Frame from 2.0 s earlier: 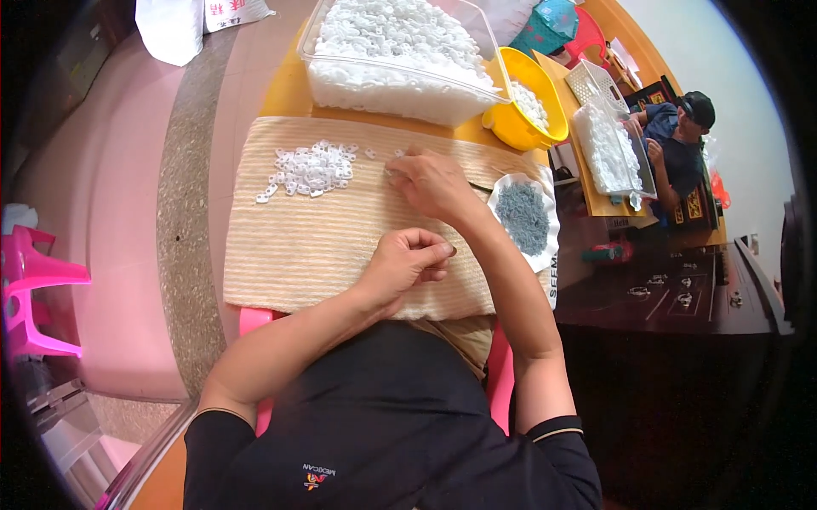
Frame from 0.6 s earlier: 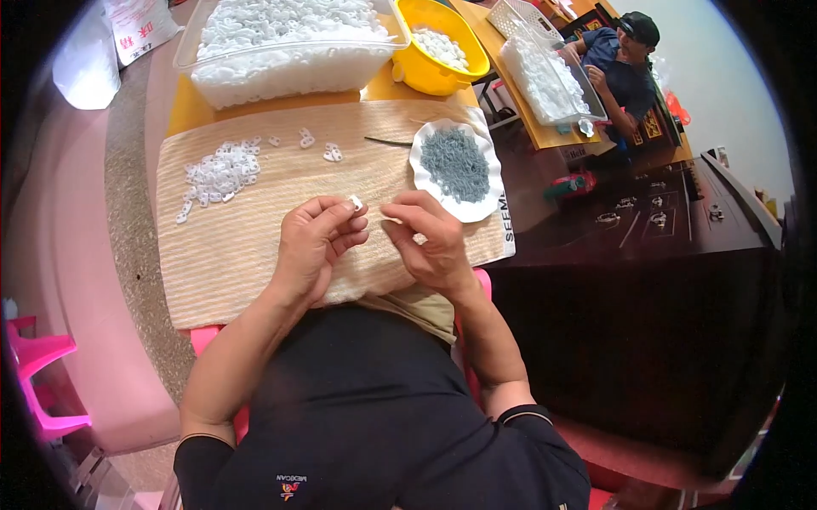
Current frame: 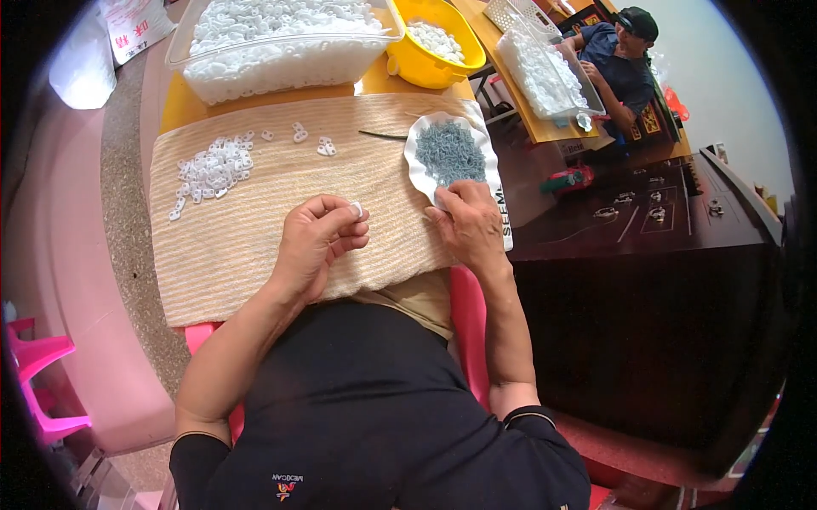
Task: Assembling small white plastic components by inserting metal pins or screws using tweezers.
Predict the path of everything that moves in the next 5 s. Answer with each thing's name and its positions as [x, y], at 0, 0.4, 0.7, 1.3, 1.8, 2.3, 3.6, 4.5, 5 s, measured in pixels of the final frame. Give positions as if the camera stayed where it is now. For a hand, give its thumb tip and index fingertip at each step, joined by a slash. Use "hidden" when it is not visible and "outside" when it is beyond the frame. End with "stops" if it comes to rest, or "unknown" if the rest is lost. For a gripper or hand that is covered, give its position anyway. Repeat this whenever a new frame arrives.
small white plastic base piece: [356, 208] [359, 211] [358, 211] [367, 214] [375, 217] [370, 221] stops
left hand: [353, 206]/[354, 211] [356, 208]/[356, 213] [355, 209]/[355, 211] [359, 212]/[364, 204] [367, 221]/[369, 216] stops
right hand: [438, 210]/[443, 192] [439, 211]/[442, 197] [441, 211]/[443, 200] [439, 215]/[441, 209] [386, 217]/[387, 209] [380, 221]/[380, 215] [380, 213]/[372, 212] [374, 216]/[369, 220] [376, 214]/[368, 220]

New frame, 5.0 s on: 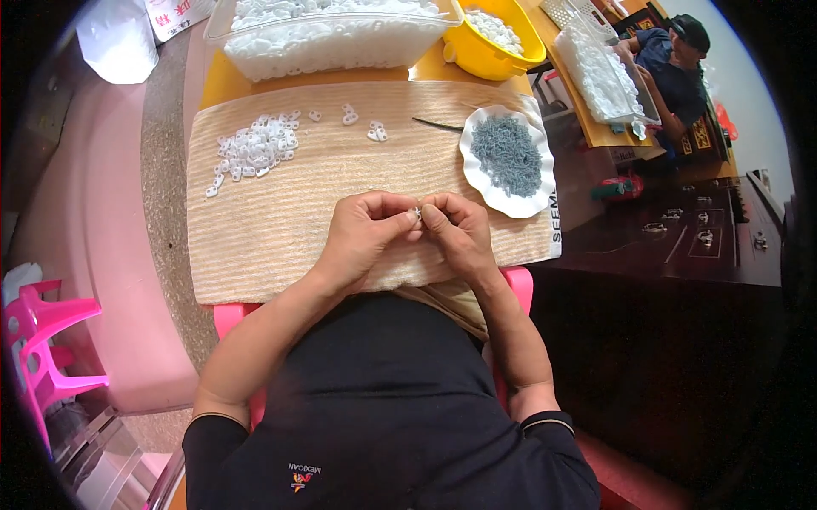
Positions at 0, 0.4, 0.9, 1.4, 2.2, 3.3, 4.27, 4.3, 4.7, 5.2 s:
small white plastic base piece: [416, 213] [416, 210] [417, 216] [418, 214] [402, 178] [383, 168] [380, 168] [381, 168] [385, 174] [392, 183]
small white plastic cover with holes: [350, 119] [350, 119] [350, 119] [350, 119] [350, 119] hidden [399, 188] [399, 188] [401, 193] [412, 185]
tiny gray metal spring: [419, 213] [420, 210] [419, 217] [421, 214] [405, 176] [385, 168] hidden hidden hidden hidden
left hand: [415, 214]/[417, 207] [414, 213]/[417, 206] [416, 217]/[418, 209] [416, 214]/[419, 210] [394, 183]/[396, 173] [378, 173]/[377, 161] [373, 173]/[372, 164] [373, 174]/[372, 165] [378, 178]/[377, 168] [385, 185]/[385, 176]
right hand: [427, 207]/[417, 212] [435, 205]/[423, 205] [425, 208]/[419, 215] [426, 208]/[419, 215] [422, 161]/[418, 158] [378, 133]/[380, 126] [403, 196]/[398, 181] [404, 197]/[397, 181] [403, 203]/[397, 184] [413, 197]/[410, 177]

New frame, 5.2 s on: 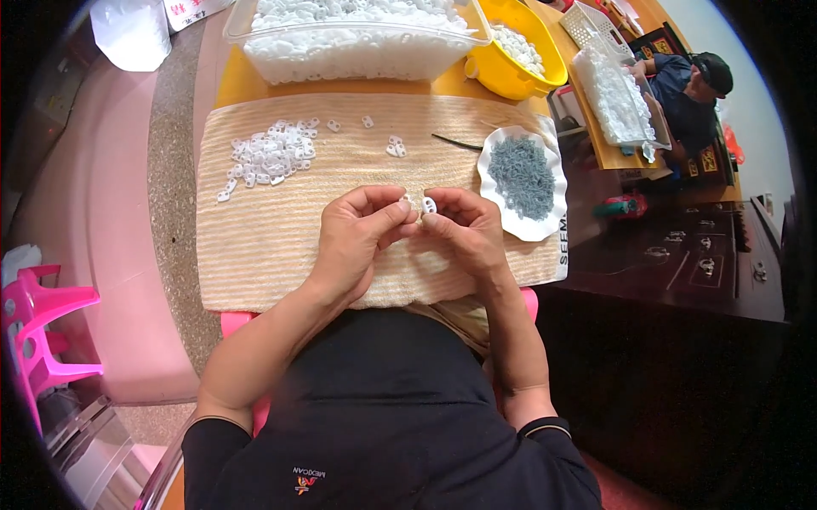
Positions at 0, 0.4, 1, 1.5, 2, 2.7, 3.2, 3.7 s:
small white plastic base piece: [408, 201] [411, 206] [414, 212] stops
left hand: [402, 204]/[402, 194] [404, 209]/[407, 202] [409, 214]/[411, 207] stops

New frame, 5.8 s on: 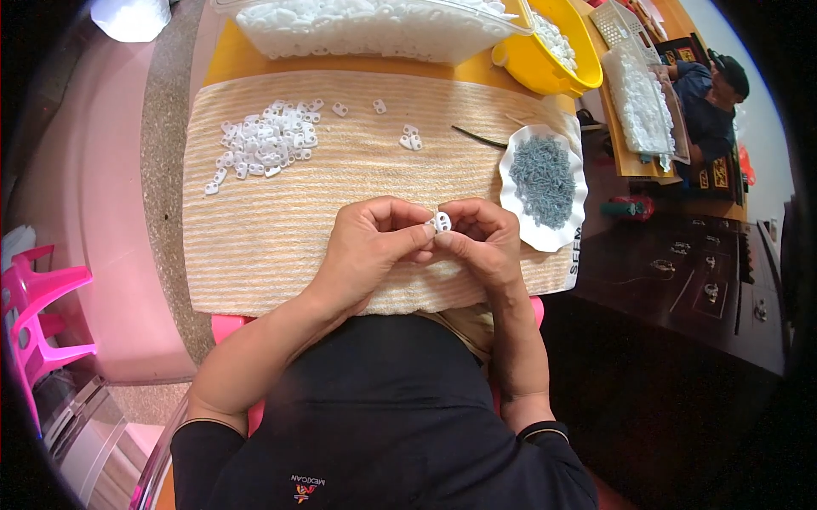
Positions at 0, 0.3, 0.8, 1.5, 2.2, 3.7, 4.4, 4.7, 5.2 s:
small white plastic cover with holes: [443, 222] [442, 223] [442, 226] [445, 223] [483, 216] [432, 225] [435, 231] [437, 225] [441, 215]
black tweezers: [480, 138] [480, 138] [480, 138] [480, 138] [480, 138] [480, 138] [480, 138] [480, 138] [461, 132]
right hand: [440, 236]/[440, 212] [439, 239]/[438, 208] [439, 241]/[437, 209] [443, 237]/[441, 207] [467, 227]/[487, 202] [457, 223]/[459, 207] [484, 208]/[488, 195] [491, 155]/[493, 142] [486, 141]/[483, 136]

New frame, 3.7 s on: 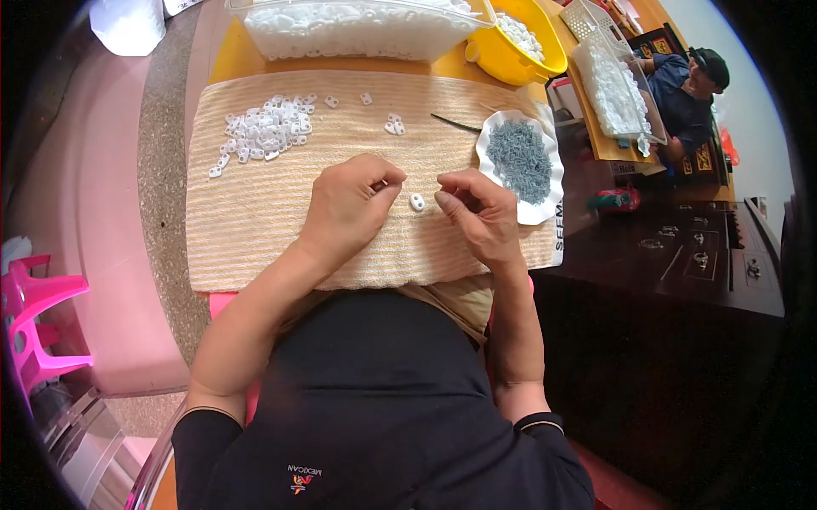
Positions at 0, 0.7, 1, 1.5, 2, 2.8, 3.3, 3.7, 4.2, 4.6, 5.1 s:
small white plastic base piece: [417, 203] [420, 207] [422, 201] [424, 190] [390, 150] [399, 168] [399, 167] [400, 171] [405, 175] [406, 174] [412, 177]
small white plastic cover with holes: [417, 201] [420, 207] [422, 201] [424, 190] [390, 150] [399, 168] [399, 167] [401, 171] [405, 175] [406, 174] [411, 177]
black tweezers: [457, 124] [457, 124] [457, 124] [441, 122] [442, 108] [455, 169] [450, 173] [447, 175] [449, 184] [446, 192] [454, 195]
left hand: [397, 187]/[396, 180] [414, 211]/[412, 203] [409, 212]/[406, 210] [419, 198]/[412, 195] [383, 149]/[389, 147] [386, 160]/[392, 161] [384, 164]/[391, 158] [389, 168]/[396, 160] [395, 173]/[402, 167] [396, 173]/[401, 169] [402, 177]/[407, 173]
right hand: [441, 198]/[441, 184] [465, 183]/[467, 170] [467, 136]/[468, 125] [463, 128]/[461, 124] [450, 130]/[446, 115] [449, 169]/[432, 159] [437, 171]/[427, 164] [433, 171]/[423, 166] [413, 184]/[410, 172] [410, 186]/[415, 179] [418, 187]/[423, 179]

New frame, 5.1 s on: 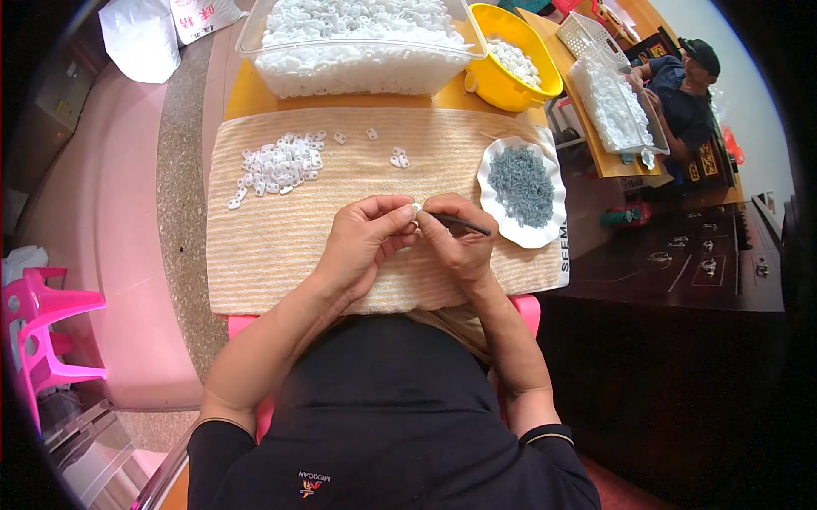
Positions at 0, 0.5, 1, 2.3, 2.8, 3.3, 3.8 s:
small white plastic cover with holes: [416, 208] [415, 208] [407, 203] hidden [408, 202] [408, 200] [389, 210]
black tweezers: [456, 223] [457, 223] [462, 219] [457, 165] [449, 141] stops
left hand: [407, 208]/[411, 204] [407, 206]/[412, 201] [403, 203]/[410, 191] [406, 204]/[403, 204] [404, 202]/[404, 201] [402, 200]/[401, 199] [379, 180]/[380, 176]
right hand: [422, 217]/[427, 210] [424, 215]/[427, 209] [430, 213]/[432, 207] [477, 154]/[473, 150] [416, 218]/[415, 194] [413, 213]/[413, 202] [447, 197]/[443, 197]

